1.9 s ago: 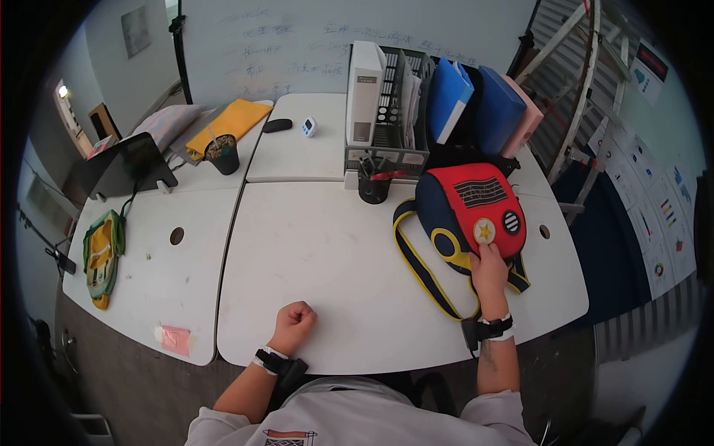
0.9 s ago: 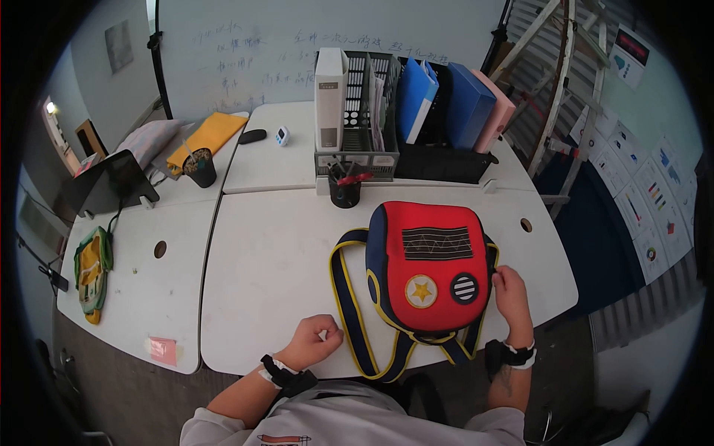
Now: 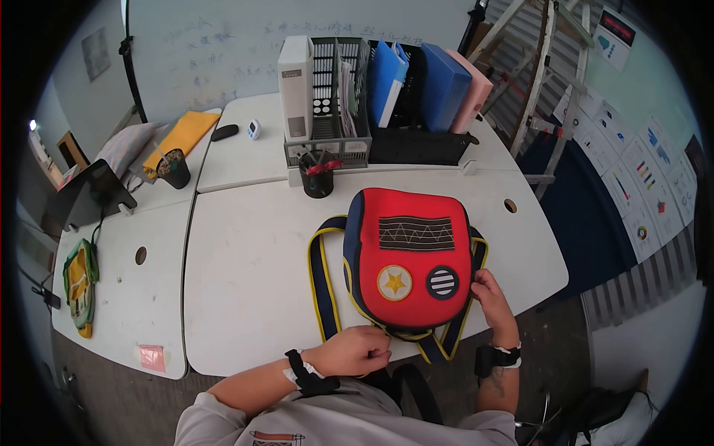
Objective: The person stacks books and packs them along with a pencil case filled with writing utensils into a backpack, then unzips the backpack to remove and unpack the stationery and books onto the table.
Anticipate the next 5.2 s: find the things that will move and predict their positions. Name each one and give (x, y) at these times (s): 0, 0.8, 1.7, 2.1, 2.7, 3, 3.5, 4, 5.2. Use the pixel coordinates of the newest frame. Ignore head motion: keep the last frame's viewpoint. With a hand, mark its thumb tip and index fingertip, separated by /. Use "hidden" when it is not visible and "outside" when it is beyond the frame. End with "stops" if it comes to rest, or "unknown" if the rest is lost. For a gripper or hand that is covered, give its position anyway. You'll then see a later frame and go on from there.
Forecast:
red and navy backpack: (409, 256) (408, 259) (409, 242) (411, 256) stops
translucent teal pencil case: hidden hidden (385, 277) (376, 345) (252, 321) (254, 320) (253, 310) (271, 307) (279, 302)
left hand: (389, 356)/(371, 356) (408, 355)/(414, 341) (360, 288)/(361, 285) (325, 339)/(331, 331) (250, 324)/(262, 303) (249, 319)/(266, 291) (283, 332)/(290, 303) (259, 310)/(271, 286) (290, 313)/(289, 298)
right hand: (474, 283)/(472, 278) (426, 342)/(414, 351) (388, 278)/(407, 255) (419, 377)/(423, 354) (293, 327)/(294, 306) (265, 337)/(273, 324) (283, 340)/(277, 312) (294, 287)/(297, 270) (278, 295)/(282, 273)

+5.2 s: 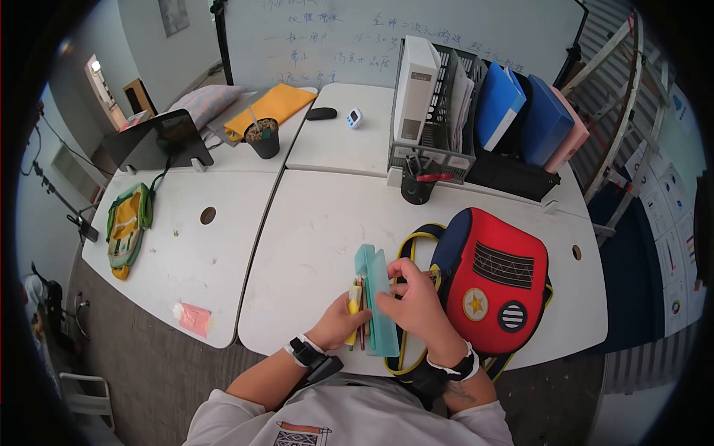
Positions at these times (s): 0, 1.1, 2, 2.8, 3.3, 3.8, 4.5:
translucent teal pencil case: (375, 302) (389, 310) (361, 304) (342, 309) (293, 250) (288, 247) (288, 247)
bunch of colored pencils: (361, 312) (383, 220) stops
yellow highlighter: (354, 312) (345, 248) stops
small teal binder clip: hidden hidden hidden (377, 280) (327, 205) stops
left hand: (370, 312)/(371, 296) (323, 248)/(315, 233) (358, 344)/(355, 285) (344, 337)/(346, 287) (281, 266)/(264, 247) (347, 307)/(352, 293) (423, 342)/(438, 296)
right hand: (377, 295)/(386, 274) (435, 306)/(446, 292) (373, 282)/(380, 261) (376, 284)/(371, 269) (398, 335)/(394, 326) (498, 320)/(502, 300) (499, 291)/(493, 275)

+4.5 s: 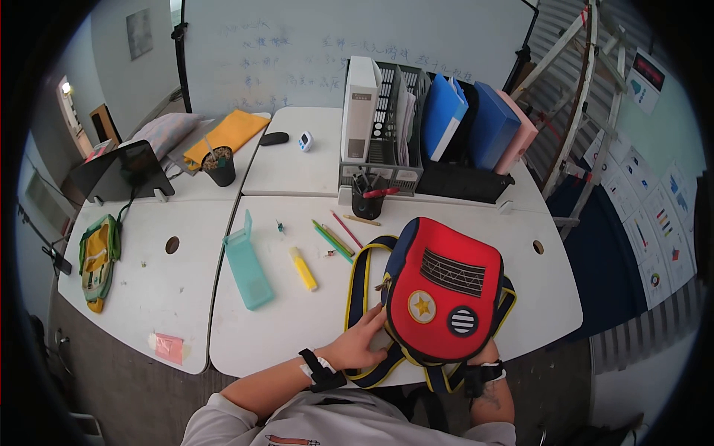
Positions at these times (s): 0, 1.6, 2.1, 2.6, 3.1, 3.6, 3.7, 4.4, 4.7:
red and navy backpack: (445, 290) (457, 276) (506, 244) stops
green cable in plastic packet: hidden (330, 360) (326, 347) (328, 344) (336, 342) (336, 340) (337, 339) (409, 206) (409, 206)
white printed booklet: hidden (335, 341) (321, 333) (316, 330) (316, 329) (316, 330) (317, 330) (309, 329) (286, 277)
left hand: (385, 351)/(393, 306) (308, 352)/(316, 322) (304, 343)/(295, 325) (296, 346)/(292, 325) (305, 344)/(291, 324) (304, 343)/(291, 325) (304, 343)/(292, 325) (297, 341)/(292, 326) (291, 339)/(291, 324)
right hand: (452, 295)/(446, 280) (463, 305)/(450, 288) (361, 352)/(365, 355) (355, 337)/(364, 339) (359, 338)/(370, 327) (363, 339)/(374, 336) (363, 340)/(374, 338) (360, 340)/(360, 333) (362, 288)/(359, 274)

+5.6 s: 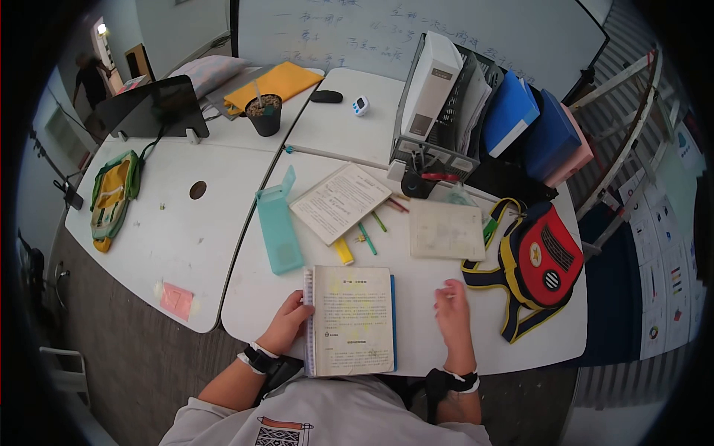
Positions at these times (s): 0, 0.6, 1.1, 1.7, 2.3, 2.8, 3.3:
cream worn booklet: (446, 230) (467, 230) stops
booklet with yellow highlighted text: (354, 320) (408, 232) stops
lavender spiral notebook: (310, 321) (346, 322) (374, 301) (344, 183) stops
orange and blue book: hidden hidden (327, 328) (362, 328) (370, 327) (430, 317) (410, 313)
blue children's book with cartoon faces: (394, 323) (390, 322) (358, 325) (321, 326) (331, 323) (336, 283) (341, 277)
purple children's book with cartoon faces: hidden hidden hidden hidden (315, 306) (293, 251) (242, 169)
left hand: (312, 309)/(317, 296) (309, 307)/(317, 295) (315, 304)/(317, 298) (327, 310)/(325, 300) (324, 310)/(324, 299) (294, 259)/(295, 253) (198, 182)/(202, 172)
right hand: (436, 293)/(443, 285) (415, 292)/(416, 291) (396, 299)/(394, 295) (386, 320)/(403, 297) (403, 326)/(412, 307) (462, 306)/(471, 300) (446, 311)/(450, 310)

